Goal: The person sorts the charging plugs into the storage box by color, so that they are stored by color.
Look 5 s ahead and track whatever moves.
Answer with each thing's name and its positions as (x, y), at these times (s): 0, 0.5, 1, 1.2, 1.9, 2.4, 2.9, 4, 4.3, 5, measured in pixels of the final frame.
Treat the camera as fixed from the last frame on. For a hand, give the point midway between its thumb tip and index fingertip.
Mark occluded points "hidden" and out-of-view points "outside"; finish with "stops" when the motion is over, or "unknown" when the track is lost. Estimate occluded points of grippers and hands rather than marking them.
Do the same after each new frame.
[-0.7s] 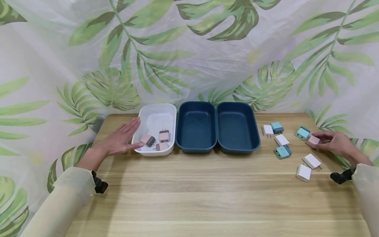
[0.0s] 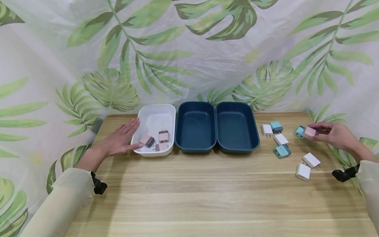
pink charging plug: (310, 133) (297, 126) (277, 124) (267, 124) (235, 123) (210, 124) (187, 124) (162, 118) (163, 118) (158, 122)
right hand: (299, 132) (287, 127) (267, 125) (258, 125) (227, 124) (202, 125) (179, 124) (154, 118) (154, 118) (158, 117)

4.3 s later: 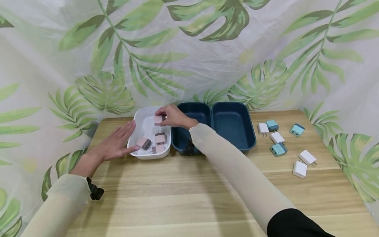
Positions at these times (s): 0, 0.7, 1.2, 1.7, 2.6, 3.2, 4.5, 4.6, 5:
right hand: (151, 120) (154, 119) (157, 122) (168, 120) (203, 127) (235, 135) (267, 152) stops

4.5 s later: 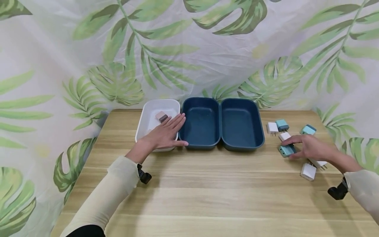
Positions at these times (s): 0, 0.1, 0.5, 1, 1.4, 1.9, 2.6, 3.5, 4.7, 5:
teal charging plug: (287, 151) (288, 151) (288, 152) (288, 153) (285, 147) (271, 137) (242, 128) (208, 119) (201, 124) (201, 124)
right hand: (275, 151) (276, 152) (276, 153) (277, 153) (273, 148) (259, 138) (233, 129) (198, 119) (196, 119) (207, 118)

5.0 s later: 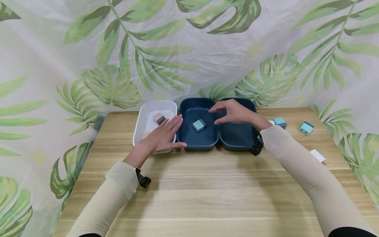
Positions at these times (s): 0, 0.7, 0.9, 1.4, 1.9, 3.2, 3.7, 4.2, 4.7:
teal charging plug: (280, 122) (280, 122) (280, 122) (280, 122) (280, 122) (280, 121) (283, 114) (272, 111) (250, 111)
right hand: (205, 118) (236, 116) (244, 116) (263, 118) (269, 122) (269, 121) (271, 115) (260, 111) (241, 113)

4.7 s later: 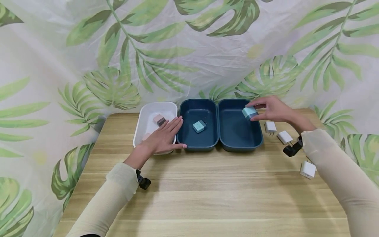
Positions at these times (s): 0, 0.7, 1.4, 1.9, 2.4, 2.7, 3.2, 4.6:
teal charging plug: (250, 113) (220, 120) (206, 130) (203, 130) (202, 138) stops
right hand: (241, 114) (211, 122) (196, 130) (193, 131) (196, 129) (202, 128) (217, 122) (274, 124)

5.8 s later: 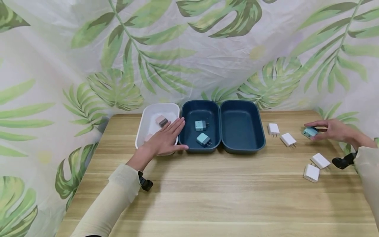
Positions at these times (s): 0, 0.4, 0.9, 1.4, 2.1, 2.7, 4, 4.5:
teal charging plug: (310, 132) (308, 135) (307, 135) (305, 132) (293, 124) (272, 124) (216, 123) (201, 124)
right hand: (298, 132) (297, 135) (294, 136) (294, 132) (283, 125) (261, 125) (207, 124) (192, 125)

